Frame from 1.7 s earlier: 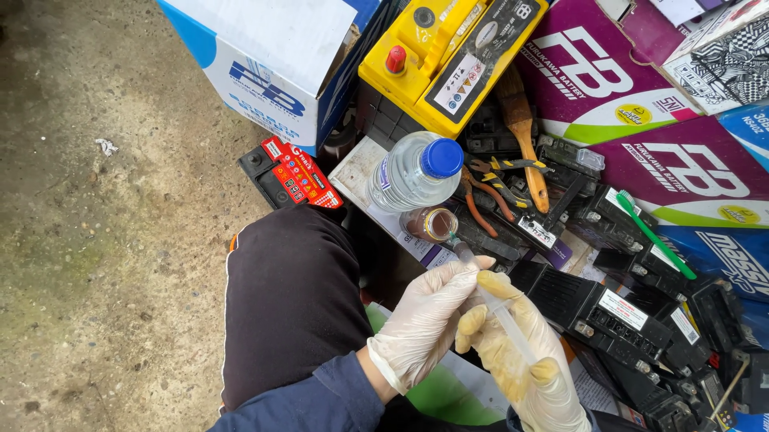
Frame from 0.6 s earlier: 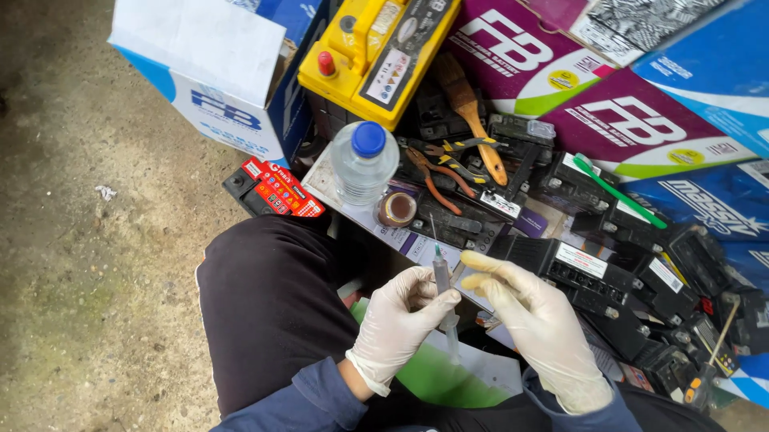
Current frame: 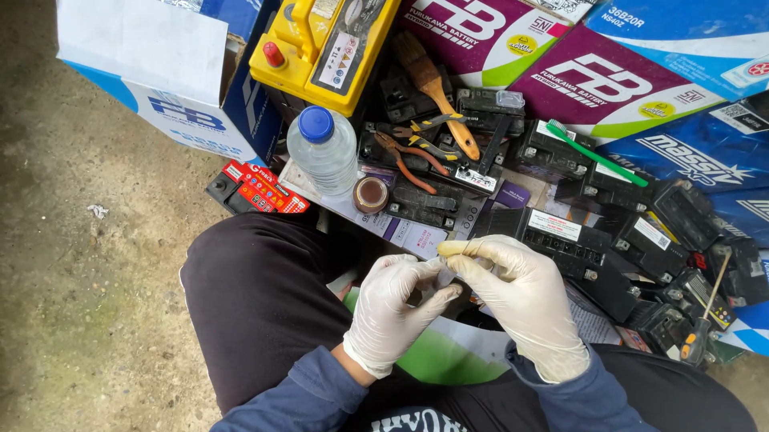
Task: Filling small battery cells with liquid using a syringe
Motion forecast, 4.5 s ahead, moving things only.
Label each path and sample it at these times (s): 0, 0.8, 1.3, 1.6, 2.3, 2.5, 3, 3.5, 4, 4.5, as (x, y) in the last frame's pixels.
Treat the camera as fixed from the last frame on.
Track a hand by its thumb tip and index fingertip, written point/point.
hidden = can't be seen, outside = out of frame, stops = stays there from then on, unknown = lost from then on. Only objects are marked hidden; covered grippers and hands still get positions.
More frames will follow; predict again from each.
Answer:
clear plastic syringe: (430, 281) (421, 283) (428, 278) (429, 277) (427, 277) (432, 273) (443, 255) (442, 235) (433, 233) (409, 262)
needle with green hub: (464, 253) (457, 257) (464, 253) (465, 254) (461, 255) (466, 246) (486, 230) hidden hidden hidden
left hand: (457, 290)/(445, 268) (448, 287)/(434, 270) (448, 269)/(430, 274) (452, 283)/(438, 268) (450, 278)/(435, 259) (453, 276)/(435, 259) (463, 260)/(445, 245) (453, 242)/(441, 225) (448, 242)/(433, 222) (424, 249)/(405, 243)
right hand: (454, 262)/(444, 250) (453, 258)/(439, 255) (461, 254)/(447, 252) (462, 257)/(446, 258) (459, 263)/(444, 239) (467, 260)/(463, 220) (497, 259)/(510, 209) (504, 227)/(501, 209) (486, 263)/(478, 239) (401, 328)/(420, 276)

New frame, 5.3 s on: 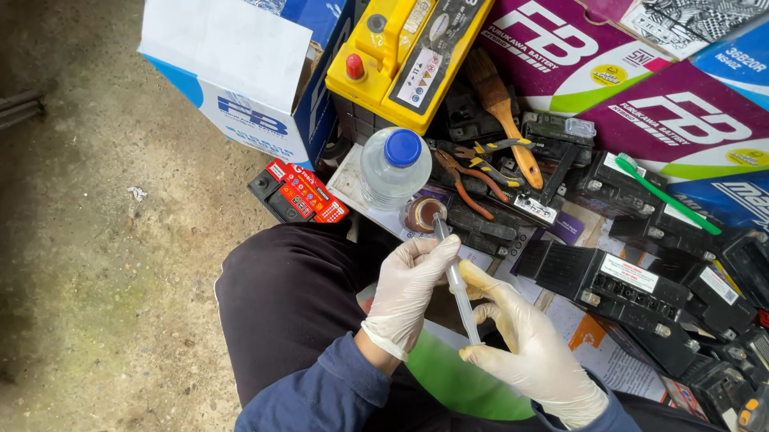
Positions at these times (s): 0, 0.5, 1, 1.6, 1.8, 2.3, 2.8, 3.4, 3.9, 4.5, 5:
right hand: (459, 351)/(461, 265) (466, 355)/(462, 268) (456, 358)/(447, 272) (453, 360)/(440, 272) (453, 359)/(440, 271) (450, 358)/(440, 269) (436, 362)/(435, 276) (431, 358)/(431, 281) (432, 349)/(431, 278) (433, 339)/(433, 280) (431, 329)/(434, 281)

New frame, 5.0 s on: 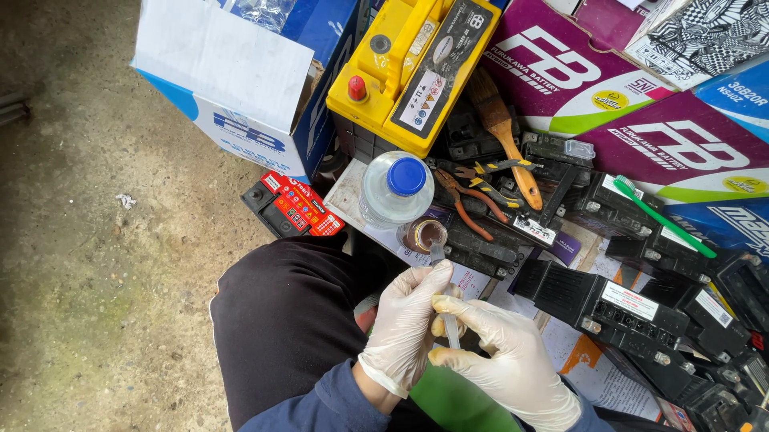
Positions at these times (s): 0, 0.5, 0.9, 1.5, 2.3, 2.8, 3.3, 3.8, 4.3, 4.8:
clear plastic syringe: (446, 298) (445, 292) (445, 289) (454, 286) (475, 297) (476, 300) (584, 406) outside outside outside
left hand: (447, 263)/(441, 283) (448, 264)/(443, 282) (449, 264)/(445, 280) (464, 275)/(450, 277) (492, 292)/(472, 288) (494, 296)/(472, 291) (594, 431)/(563, 410) outside outside outside
right hand: (430, 356)/(434, 306) (433, 342)/(437, 305) (435, 330)/(439, 306) (515, 351)/(506, 321) (473, 307)/(479, 320) (472, 310)/(481, 320) outside outside outside outside

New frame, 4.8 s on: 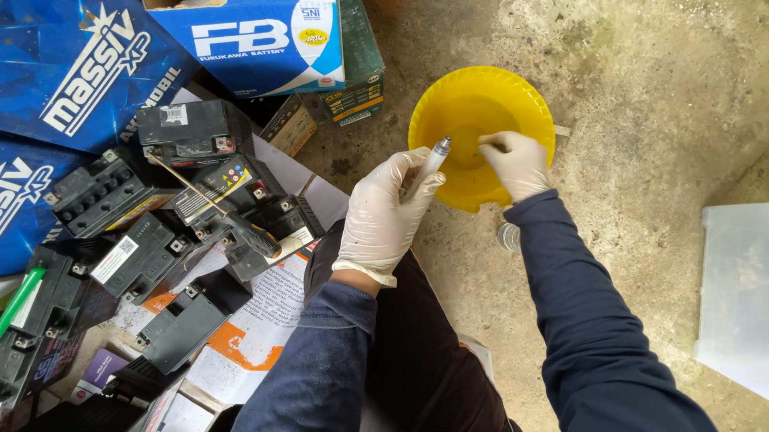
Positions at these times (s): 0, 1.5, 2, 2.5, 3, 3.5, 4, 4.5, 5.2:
needle with green hub: hidden (471, 136) (467, 144) (469, 145) (469, 146) (482, 145) stops
left hand: (445, 175)/(429, 161) (422, 173)/(426, 149) (423, 175)/(429, 152) (421, 175)/(430, 151) (422, 175)/(431, 150) (425, 175)/(429, 151) (433, 153)/(439, 141) stops
right hand: (488, 141)/(491, 135) (485, 134)/(487, 126) (495, 133)/(500, 122) (494, 139)/(498, 128) (494, 138)/(495, 132) (491, 137)/(498, 131) (492, 145)/(491, 141) stops

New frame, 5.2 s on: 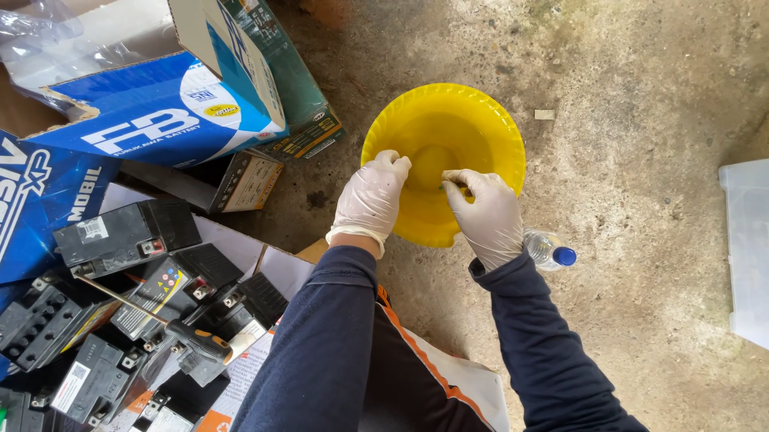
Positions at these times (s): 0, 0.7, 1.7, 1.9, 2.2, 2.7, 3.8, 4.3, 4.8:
left hand: (397, 187)/(398, 181) (402, 192)/(401, 185) (395, 170)/(399, 164) (402, 183)/(404, 183) (401, 189)/(401, 185) (394, 176)/(394, 177) (394, 178)/(393, 172) (381, 172)/(383, 155) (390, 182)/(395, 163)

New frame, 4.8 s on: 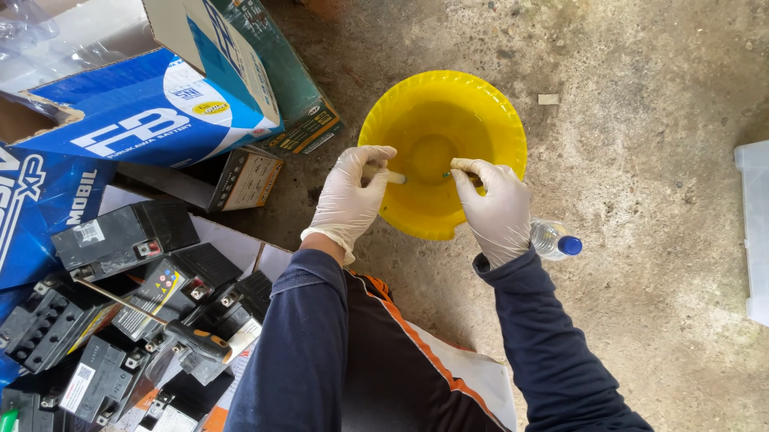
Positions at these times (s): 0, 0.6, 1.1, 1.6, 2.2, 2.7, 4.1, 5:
clear plastic syringe: (384, 174) (390, 184) (390, 179) (399, 189) (424, 200) (425, 187) (435, 196) (429, 189)
left hand: (387, 175)/(392, 155) (403, 185)/(411, 171) (396, 178)/(406, 159) (403, 195)/(417, 162) (414, 204)/(437, 171) (415, 182)/(411, 194) (464, 204)/(443, 212) (443, 196)/(427, 199)
right hand: (454, 170)/(456, 163) (446, 176)/(447, 171) (448, 175)/(448, 169) (458, 182)/(449, 161) (422, 206)/(426, 190) (434, 206)/(437, 203) (431, 226)/(431, 218) (425, 207)/(428, 201)

